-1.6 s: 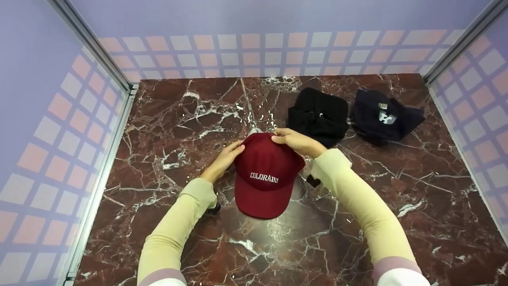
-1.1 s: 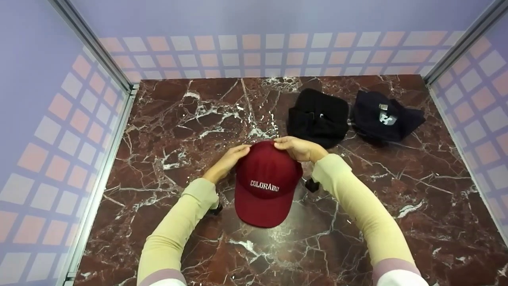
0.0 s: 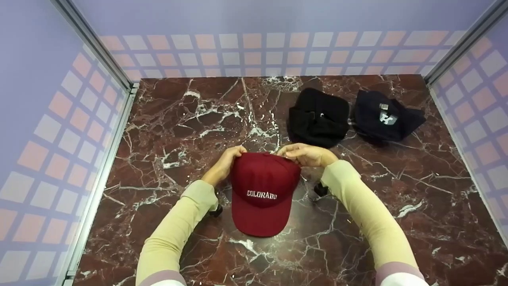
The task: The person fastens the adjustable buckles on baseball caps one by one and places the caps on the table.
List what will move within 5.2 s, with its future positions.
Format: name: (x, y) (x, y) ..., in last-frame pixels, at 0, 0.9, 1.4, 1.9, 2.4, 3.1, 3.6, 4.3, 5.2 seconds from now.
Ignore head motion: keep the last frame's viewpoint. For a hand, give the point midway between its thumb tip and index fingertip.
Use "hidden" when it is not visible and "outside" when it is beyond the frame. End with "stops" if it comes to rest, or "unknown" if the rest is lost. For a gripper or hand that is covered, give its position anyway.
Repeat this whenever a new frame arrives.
red Colorado baseball cap: (264, 192) (264, 192) (264, 191) (262, 183) (262, 180) (262, 179) (259, 177) (248, 159) (238, 141)
left hand: (240, 152) (237, 166) (240, 163) (237, 155) (233, 151) (235, 159) (241, 164) (229, 152) (221, 140)
right hand: (279, 153) (297, 171) (290, 165) (283, 152) (284, 137) (296, 151) (287, 153) (276, 143) (262, 139)

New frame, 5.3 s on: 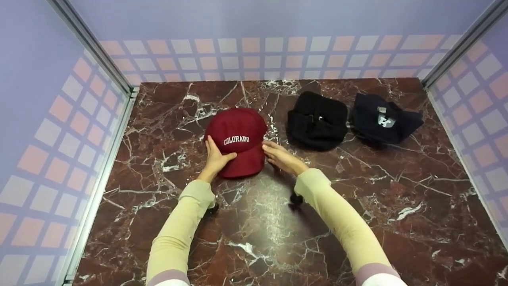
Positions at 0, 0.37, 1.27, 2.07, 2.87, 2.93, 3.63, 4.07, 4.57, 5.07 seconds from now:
black baseball cap: (317, 121) (317, 121) (317, 121) (317, 121) (316, 121) (317, 121) (314, 125) (310, 131) (307, 139) (304, 142)
left hand: (220, 142) (218, 138) (217, 138) (217, 139) (217, 140) (217, 140) (217, 137) (217, 132) (245, 129) (272, 133)
right hand: (260, 142) (258, 141) (275, 134) (316, 119) (318, 126) (318, 127) (311, 138) (310, 147) (303, 152) (298, 153)

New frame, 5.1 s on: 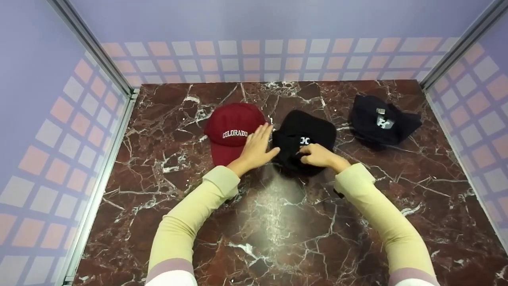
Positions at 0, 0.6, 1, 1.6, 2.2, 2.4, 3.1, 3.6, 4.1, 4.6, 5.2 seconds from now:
black baseball cap: (304, 143) (300, 152) (298, 154) (296, 156) (296, 157) (296, 158) (299, 158) (300, 158) (303, 157) (300, 160) (299, 160)
left hand: (272, 134) (275, 144) (269, 150) (263, 156) (263, 158) (263, 159) (269, 161) (273, 158) (277, 160) (274, 160) (273, 161)
right hand: (297, 154) (299, 162) (300, 159) (301, 158) (315, 174) (314, 173) (296, 153) (289, 154) (292, 157) (289, 160) (287, 167)

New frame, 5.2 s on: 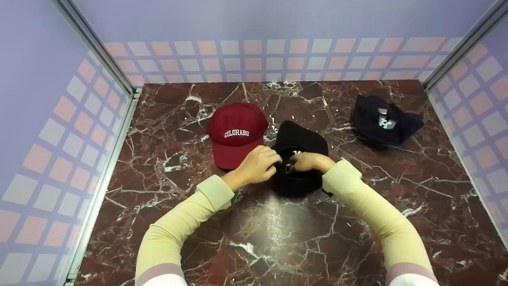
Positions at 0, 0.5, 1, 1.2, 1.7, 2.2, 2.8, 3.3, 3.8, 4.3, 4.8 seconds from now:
right hand: (289, 167) (288, 161) (292, 140) (291, 136) (289, 134) (288, 135) (288, 145) (288, 156) (289, 159) (286, 162) (286, 164)

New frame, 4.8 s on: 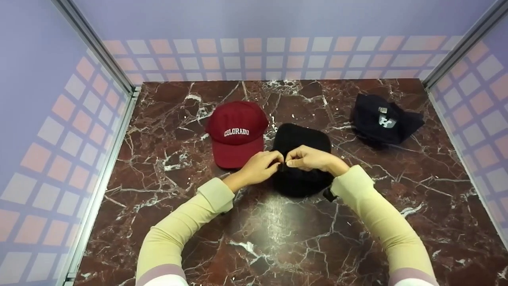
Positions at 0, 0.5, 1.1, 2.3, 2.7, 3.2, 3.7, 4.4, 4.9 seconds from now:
left hand: (278, 160) (275, 154) (280, 159) (277, 152) (274, 151) (271, 154) (264, 150) (273, 146) (282, 143)

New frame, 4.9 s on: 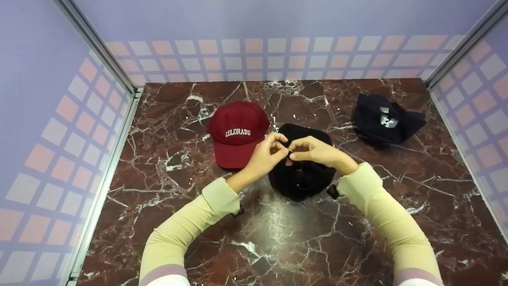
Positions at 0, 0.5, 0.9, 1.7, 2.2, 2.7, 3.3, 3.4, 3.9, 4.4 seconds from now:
left hand: (283, 143) (287, 154) (292, 163) (288, 165) (288, 166) stops
right hand: (286, 154) (289, 152) (290, 150) (297, 159) (296, 164) (295, 164) (291, 164) stops

